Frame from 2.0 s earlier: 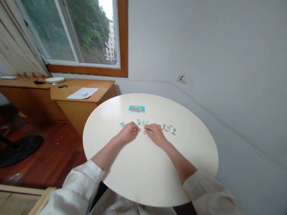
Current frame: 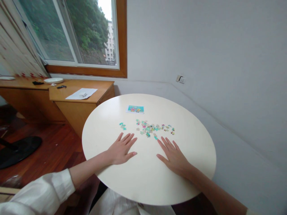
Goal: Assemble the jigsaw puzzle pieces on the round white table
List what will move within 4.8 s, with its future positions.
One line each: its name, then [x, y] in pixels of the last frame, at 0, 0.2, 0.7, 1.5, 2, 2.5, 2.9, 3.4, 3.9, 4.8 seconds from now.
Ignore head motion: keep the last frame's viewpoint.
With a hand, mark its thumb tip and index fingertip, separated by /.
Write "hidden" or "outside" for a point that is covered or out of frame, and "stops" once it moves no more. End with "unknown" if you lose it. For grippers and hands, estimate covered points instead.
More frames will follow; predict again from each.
teal jigsaw piece: [156, 137] [156, 137] [156, 135] [152, 132] [141, 125] [122, 120] [125, 122] [127, 124] hidden hidden
turquoise jigsaw piece: hidden hidden hidden hidden hidden hidden hidden [137, 132] [138, 131] [126, 123]
left hand: [135, 154]/[137, 139] [136, 149]/[137, 139] [132, 115]/[133, 117] [140, 123]/[139, 125] [139, 126]/[139, 125] [122, 120]/[122, 120] [125, 122]/[124, 122] [126, 123]/[125, 124] [130, 122]/[131, 124] [126, 121]/[127, 122]
right hand: [158, 155]/[157, 141] [159, 149]/[158, 139] [158, 136]/[156, 136] [151, 135]/[151, 135] [141, 126]/[142, 126] [149, 126]/[147, 127] [144, 130]/[142, 128] [138, 133]/[138, 130] [140, 129]/[140, 132] [141, 134]/[141, 131]

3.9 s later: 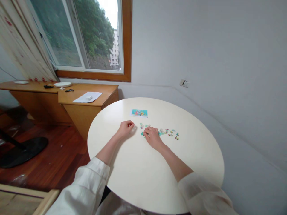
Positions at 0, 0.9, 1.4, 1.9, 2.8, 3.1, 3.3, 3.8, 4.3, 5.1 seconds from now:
turquoise jigsaw piece: [143, 134] [131, 126] [128, 126] [128, 126] [125, 126] [125, 127] [123, 124] stops
green patterned jigsaw piece: hidden hidden hidden hidden [145, 134] [145, 134] [145, 133] [143, 129] [146, 129] [167, 137]
left hand: [134, 125]/[134, 127] [130, 124]/[131, 125] [127, 125]/[128, 126] [127, 125]/[127, 126] [123, 123]/[124, 124] [123, 124]/[124, 125] [124, 123]/[125, 123] [142, 131]/[143, 130] [143, 132]/[143, 131] [144, 138]/[145, 136]
right hand: [144, 133]/[143, 136] [145, 138]/[145, 135] [146, 137]/[145, 134] [145, 137]/[144, 134] [146, 135]/[142, 135] [145, 135]/[143, 132] [146, 134]/[144, 133] [146, 132]/[142, 129] [147, 131]/[144, 129] [166, 137]/[167, 137]

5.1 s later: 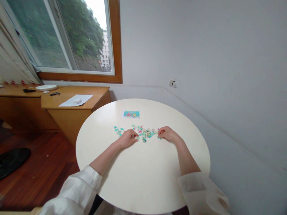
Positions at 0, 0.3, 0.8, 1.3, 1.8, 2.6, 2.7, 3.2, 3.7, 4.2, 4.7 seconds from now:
pale green jigsaw piece: [138, 138] [138, 139] [137, 137] [138, 136] [137, 134] [124, 126] [122, 124] [114, 124] [111, 129] [111, 131] hidden
left hand: [137, 140]/[138, 137] [137, 140]/[138, 138] [136, 138]/[137, 137] [137, 140]/[137, 137] [135, 134]/[136, 136] [126, 126]/[126, 127] [124, 126]/[123, 125] [117, 126]/[116, 126] [111, 129]/[110, 130] [112, 131]/[110, 132] [114, 123]/[113, 126]
right hand: [158, 137]/[159, 136] [153, 134]/[153, 134] [138, 138]/[137, 136] [140, 137]/[139, 135] [140, 135]/[139, 135] [140, 134]/[139, 134] [140, 134]/[139, 135] [140, 134]/[139, 135] [141, 134]/[140, 135] [142, 133]/[140, 135] [140, 137]/[138, 136]

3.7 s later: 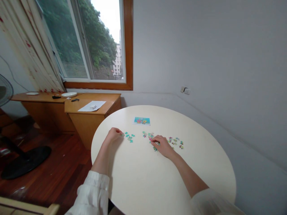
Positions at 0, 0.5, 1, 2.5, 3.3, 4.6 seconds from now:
light green jigsaw piece: hidden hidden hidden [148, 139] [148, 140] [157, 136]
left hand: [123, 134]/[122, 135] [123, 137]/[122, 137] [126, 129]/[125, 131] [146, 137]/[144, 143] [150, 141]/[146, 146] [149, 142]/[147, 145]
right hand: [152, 142]/[151, 143] [153, 141]/[152, 143] [151, 145]/[149, 144] [152, 140]/[149, 140] [150, 142]/[147, 141] [157, 136]/[157, 138]

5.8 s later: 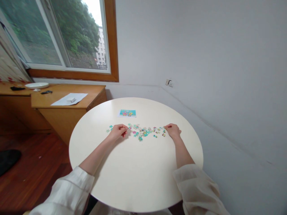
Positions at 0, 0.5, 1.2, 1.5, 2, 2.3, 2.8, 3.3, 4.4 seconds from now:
bright teal jigsaw piece: hidden [147, 134] [146, 134] [146, 134] [145, 131] [138, 131] [134, 135] [132, 136] [112, 120]
left hand: [129, 128]/[127, 130] [129, 128]/[127, 129] [129, 129]/[127, 130] [129, 128]/[128, 130] [130, 129]/[128, 130] [133, 130]/[131, 135] [134, 134]/[132, 139] [135, 137]/[132, 139] [111, 120]/[110, 121]
right hand: [165, 127]/[166, 128] [148, 133]/[148, 132] [147, 136]/[146, 135] [147, 137]/[146, 136] [145, 132]/[146, 135] [139, 133]/[138, 134] [134, 137]/[132, 133] [132, 138]/[131, 135] [140, 130]/[140, 132]

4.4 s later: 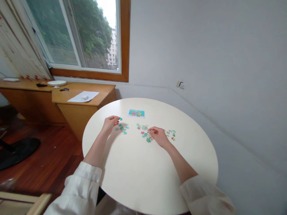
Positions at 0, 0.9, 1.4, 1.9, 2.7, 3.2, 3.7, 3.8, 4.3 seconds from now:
bright teal jigsaw piece: [121, 119] [120, 122] [118, 124] [118, 126] stops
left hand: [120, 118]/[119, 119] [122, 121]/[120, 120] [118, 123]/[117, 123] [117, 125]/[117, 125] [117, 125]/[116, 126] [116, 127]/[117, 126] [117, 127]/[116, 128] [116, 126]/[116, 127] [134, 123]/[132, 128]
right hand: [148, 131]/[148, 133] [148, 132]/[148, 134] [148, 133]/[148, 135] [148, 134]/[147, 135] [148, 134]/[147, 135] [146, 137]/[143, 135] [146, 135]/[145, 136] [147, 134]/[145, 136] [147, 131]/[146, 132]

